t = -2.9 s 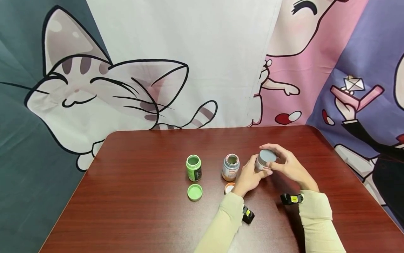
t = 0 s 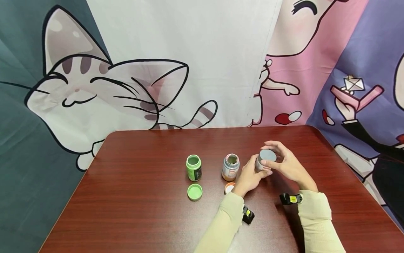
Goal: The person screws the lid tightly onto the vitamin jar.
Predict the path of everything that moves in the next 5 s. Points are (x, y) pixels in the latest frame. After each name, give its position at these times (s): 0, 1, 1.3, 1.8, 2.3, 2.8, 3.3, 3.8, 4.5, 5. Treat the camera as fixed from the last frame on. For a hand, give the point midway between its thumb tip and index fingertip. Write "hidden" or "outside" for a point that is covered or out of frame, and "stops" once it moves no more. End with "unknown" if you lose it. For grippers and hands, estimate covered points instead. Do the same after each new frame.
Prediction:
left hand: (267, 163) (267, 163) (267, 163) (269, 164) (269, 164) (266, 162) (269, 158) (254, 143) (229, 153) (233, 160)
right hand: (264, 154) (266, 156) (265, 156) (266, 159) (268, 160) (266, 158) (270, 149) (260, 160) (234, 196) (229, 195)

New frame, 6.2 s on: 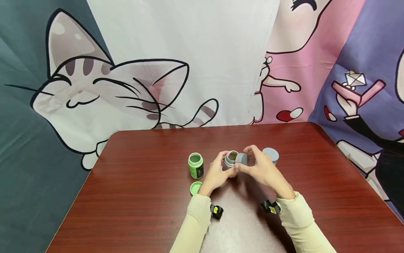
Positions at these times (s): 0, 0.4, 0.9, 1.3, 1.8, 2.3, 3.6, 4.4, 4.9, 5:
gray jar lid: (241, 160) (235, 156) stops
right hand: (239, 159) (233, 156) stops

